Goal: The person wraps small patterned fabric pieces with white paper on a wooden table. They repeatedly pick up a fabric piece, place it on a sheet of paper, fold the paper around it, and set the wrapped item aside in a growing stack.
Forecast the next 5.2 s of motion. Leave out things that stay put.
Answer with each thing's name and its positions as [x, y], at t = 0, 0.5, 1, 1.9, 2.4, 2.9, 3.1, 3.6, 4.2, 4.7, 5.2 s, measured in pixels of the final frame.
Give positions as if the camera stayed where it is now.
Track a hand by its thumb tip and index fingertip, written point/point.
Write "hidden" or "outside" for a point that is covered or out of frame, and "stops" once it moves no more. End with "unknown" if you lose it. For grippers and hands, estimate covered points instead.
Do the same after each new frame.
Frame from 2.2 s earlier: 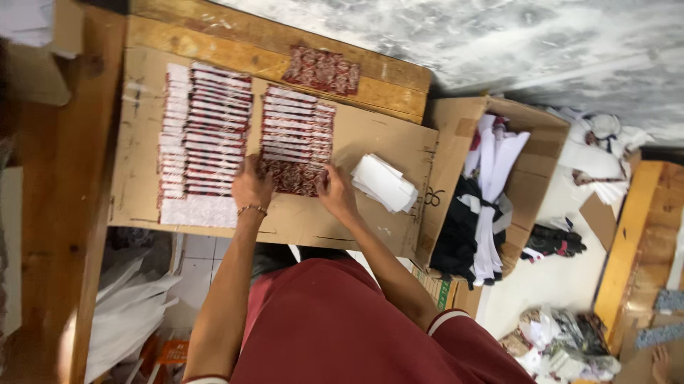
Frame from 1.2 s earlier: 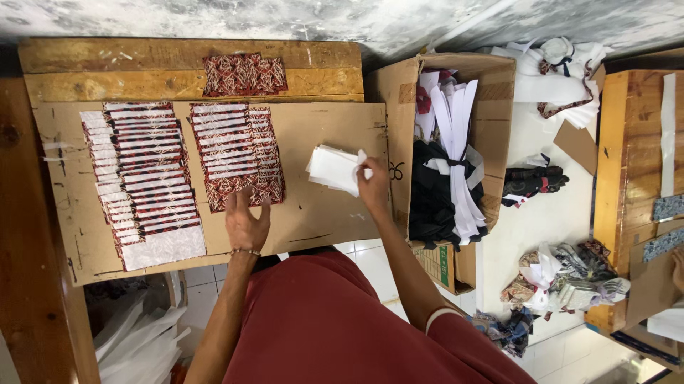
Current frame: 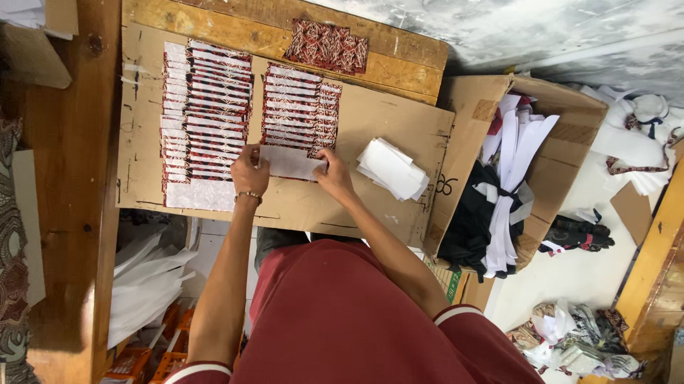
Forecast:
white paper sheet: [292, 162] [293, 160] [285, 142] [285, 142] [285, 142] [285, 142] [285, 142] hidden hidden hidden hidden
red patterned fabric piece: hidden [334, 47] [327, 32] [338, 47] [313, 153] [293, 176] [292, 164] [285, 156] stops
white paper sheet: [392, 169] [392, 169] [392, 169] [392, 169] [392, 169] [392, 169] [392, 169] [390, 163] [385, 158] [340, 178] [289, 184]
left hand: [264, 159]/[258, 150] [269, 158]/[256, 144] [265, 170]/[252, 158] [280, 111]/[264, 100] [316, 165]/[318, 156] [271, 168]/[263, 160] [268, 158]/[262, 146] [269, 158]/[254, 140] [281, 165]/[271, 150] [331, 177]/[330, 160] [272, 172]/[282, 165]
right hand: [318, 169]/[319, 158] [325, 169]/[328, 151] [317, 50]/[320, 27] [345, 56]/[344, 50] [324, 172]/[331, 134] [317, 188]/[321, 178] [321, 176]/[324, 166] [383, 161]/[392, 152] [402, 161]/[407, 154] [335, 178]/[340, 170] [300, 187]/[301, 184]

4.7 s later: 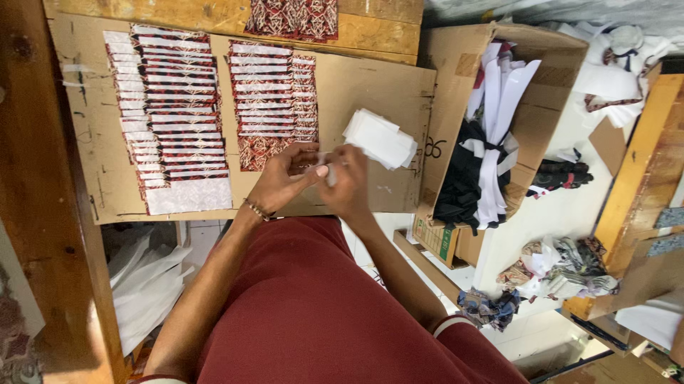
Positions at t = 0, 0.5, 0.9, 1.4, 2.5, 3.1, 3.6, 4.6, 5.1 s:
white paper sheet: [327, 169] [269, 178] [262, 153] [268, 151] [246, 140] [246, 140] [246, 140] [246, 140] hidden
red patterned fabric piece: [293, 18] [293, 18] [293, 18] [293, 18] [282, 3] [287, 47] [282, 152] [274, 163] [264, 159]
left hand: [318, 171]/[314, 150] [253, 168]/[261, 159] [240, 150]/[235, 138] [243, 148]/[234, 132] [210, 160]/[201, 151] [254, 99]/[245, 89] [292, 156]/[290, 145] [244, 160]/[240, 154] [246, 161]/[236, 150]
right hand: [322, 170]/[326, 162] [285, 179]/[285, 174] [299, 154]/[300, 142] [305, 153]/[306, 144] [287, 10]/[286, 1] [309, 60]/[307, 58] [296, 158]/[295, 121] [304, 160]/[305, 149] [372, 145]/[376, 138]

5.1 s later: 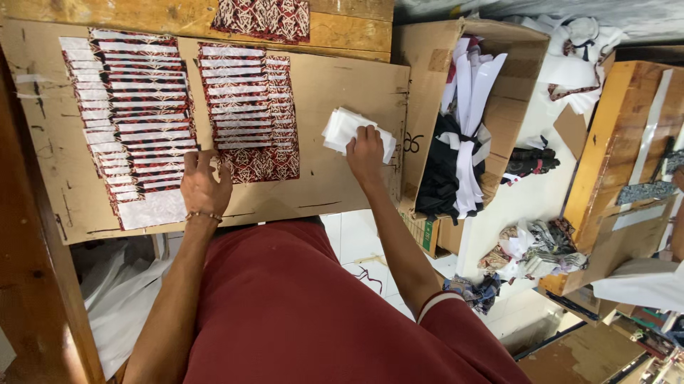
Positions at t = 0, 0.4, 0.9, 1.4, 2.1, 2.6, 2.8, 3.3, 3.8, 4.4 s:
white paper sheet: [356, 133] [350, 132] [287, 177] [244, 186] [242, 165] [221, 151] stops
red patterned fabric piece: [262, 18] [262, 18] [262, 18] [262, 18] [262, 18] [262, 18] outside outside [273, 154] [252, 190]
left hand: [225, 163]/[214, 152] [240, 169]/[231, 159] [282, 173]/[281, 166] [222, 172]/[229, 164] [222, 159]/[212, 147] [209, 165]/[196, 152] [203, 161]/[190, 152] [204, 137]/[192, 129] [279, 152]/[277, 146] [228, 184]/[228, 176]
right hand: [354, 141]/[358, 133] [367, 134]/[369, 129] [288, 181]/[290, 168] [269, 185]/[267, 174] [285, 160]/[289, 153] [265, 31]/[263, 8] [251, 13]/outside outside [283, 168]/[282, 161] [275, 189]/[273, 170]

